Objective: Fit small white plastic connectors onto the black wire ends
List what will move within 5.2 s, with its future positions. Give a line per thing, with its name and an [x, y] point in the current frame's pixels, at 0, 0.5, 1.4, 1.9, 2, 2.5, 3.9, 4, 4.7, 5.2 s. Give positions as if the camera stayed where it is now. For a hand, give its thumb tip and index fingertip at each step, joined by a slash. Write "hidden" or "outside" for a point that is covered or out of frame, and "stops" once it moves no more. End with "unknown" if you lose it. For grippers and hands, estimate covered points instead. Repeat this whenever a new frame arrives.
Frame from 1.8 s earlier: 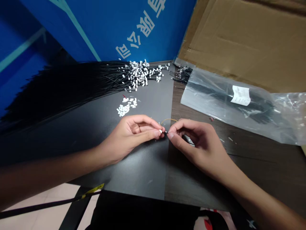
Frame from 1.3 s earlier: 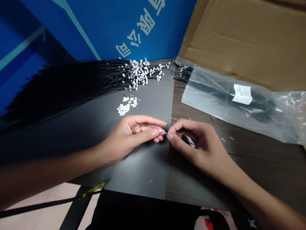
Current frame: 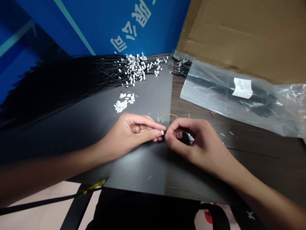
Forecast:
small white plastic connector: [163, 133] [163, 135] [163, 135] [164, 135] [163, 133] [163, 135] [105, 47] [105, 47] hidden hidden
thin black wire: [228, 148] [228, 148] [228, 149] [230, 150] [231, 150] [237, 151] [63, 91] [63, 91] hidden hidden
left hand: [163, 136]/[168, 131] [162, 137]/[170, 134] [165, 139]/[168, 136] [164, 137]/[171, 135] [164, 135]/[171, 131] [163, 140]/[173, 134] [98, 48]/[104, 51] [101, 51]/[107, 54] [111, 100]/[120, 104] [112, 98]/[118, 104]
right hand: [167, 140]/[167, 145] [168, 142]/[170, 147] [164, 145]/[168, 149] [161, 143]/[168, 148] [159, 141]/[167, 146] [159, 143]/[169, 146] [173, 78]/[175, 70] [174, 78]/[175, 70] [182, 65]/[178, 66] [183, 59]/[180, 58]

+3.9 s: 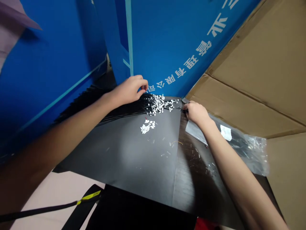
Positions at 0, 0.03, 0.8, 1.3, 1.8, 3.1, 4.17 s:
small bunch of black wires: hidden hidden hidden [210, 128] [212, 129] [212, 129] [201, 117]
left hand: [143, 91]/[146, 93] [144, 92]/[146, 94] [143, 123]/[148, 127] [144, 123]/[146, 127] [165, 128]/[167, 132] [181, 131]/[180, 130] [189, 126]/[192, 114]
right hand: [182, 113]/[183, 108] [182, 114]/[183, 108] [189, 109]/[187, 107] [191, 106]/[189, 104] [188, 105]/[184, 104] [180, 111]/[180, 107] [193, 79]/[186, 83]

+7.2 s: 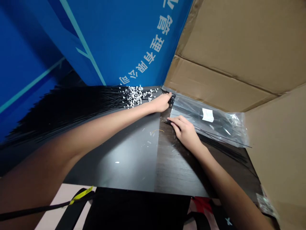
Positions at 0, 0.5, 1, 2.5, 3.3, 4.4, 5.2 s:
small bunch of black wires: [210, 140] [202, 138] stops
left hand: [174, 105]/[174, 98] [141, 109]/[149, 110] [133, 114]/[138, 115] [123, 119]/[127, 123] [127, 126]/[130, 130] [150, 147]/[154, 141] [151, 146]/[156, 143]
right hand: [172, 123]/[165, 120] [182, 121]/[177, 118] [190, 121]/[187, 122] [159, 136]/[158, 139] [158, 138]/[157, 141] [151, 146]/[154, 149] [151, 147]/[154, 151]

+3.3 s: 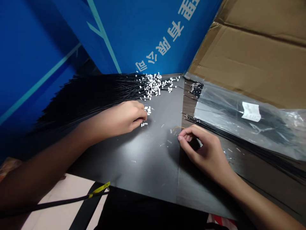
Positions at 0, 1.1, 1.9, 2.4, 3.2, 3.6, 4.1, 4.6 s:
small white plastic connector: hidden [173, 143] [174, 144] [174, 145] [177, 150] stops
left hand: [143, 119]/[146, 124] [172, 148]/[178, 142] [173, 147]/[180, 144] [174, 147]/[181, 146] [175, 150]/[186, 153] [174, 148]/[184, 150] [174, 148]/[185, 150] [173, 149]/[184, 153]
right hand: [182, 138]/[180, 141] [174, 147]/[178, 152] [174, 148]/[178, 155] [174, 153]/[176, 153] [176, 158]/[178, 158] stops

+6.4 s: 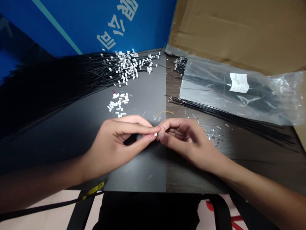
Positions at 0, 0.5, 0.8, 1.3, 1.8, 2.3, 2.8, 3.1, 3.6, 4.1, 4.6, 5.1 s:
left hand: [154, 135]/[166, 135] [153, 139]/[163, 138] [154, 139]/[163, 139] [154, 136]/[161, 135] [152, 135]/[154, 135] [155, 138]/[155, 138] [156, 141]/[151, 143] [155, 138]/[153, 143] [153, 129]/[158, 126] [155, 133]/[159, 129] stops
right hand: [150, 144]/[161, 145] [150, 141]/[160, 146] [151, 143]/[161, 145] [151, 142]/[160, 143] [154, 143]/[159, 142] [158, 141]/[158, 142] [159, 141]/[157, 146] [158, 142]/[158, 146] [153, 139]/[161, 140] [152, 142]/[159, 141] [150, 141]/[159, 142] [156, 144]/[160, 142]

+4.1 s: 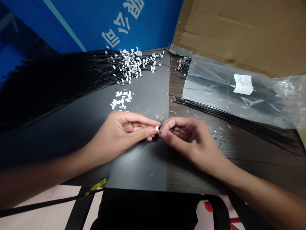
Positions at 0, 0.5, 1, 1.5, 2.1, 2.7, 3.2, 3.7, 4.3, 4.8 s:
small white plastic connector: [157, 129] [158, 130] [158, 131] [159, 135] [159, 131] [152, 126] hidden hidden hidden hidden
thin black wire: [224, 154] [224, 154] [223, 153] [223, 153] [227, 154] [240, 163] [106, 108] [7, 68] hidden hidden
thin black wire: hidden hidden hidden hidden hidden hidden hidden hidden [250, 124] [248, 132]
left hand: [157, 132]/[162, 128] [157, 134]/[163, 129] [159, 134]/[164, 129] [156, 137]/[166, 137] [156, 134]/[167, 131] [154, 129]/[157, 127] unknown
right hand: [155, 141]/[161, 140] [153, 139]/[162, 141] [159, 143]/[163, 141] [159, 145]/[163, 143] [156, 142]/[162, 141] [175, 112]/[173, 117] [191, 99]/[185, 102] [196, 94]/[191, 95] [185, 102]/[180, 104] [175, 115]/[173, 117]

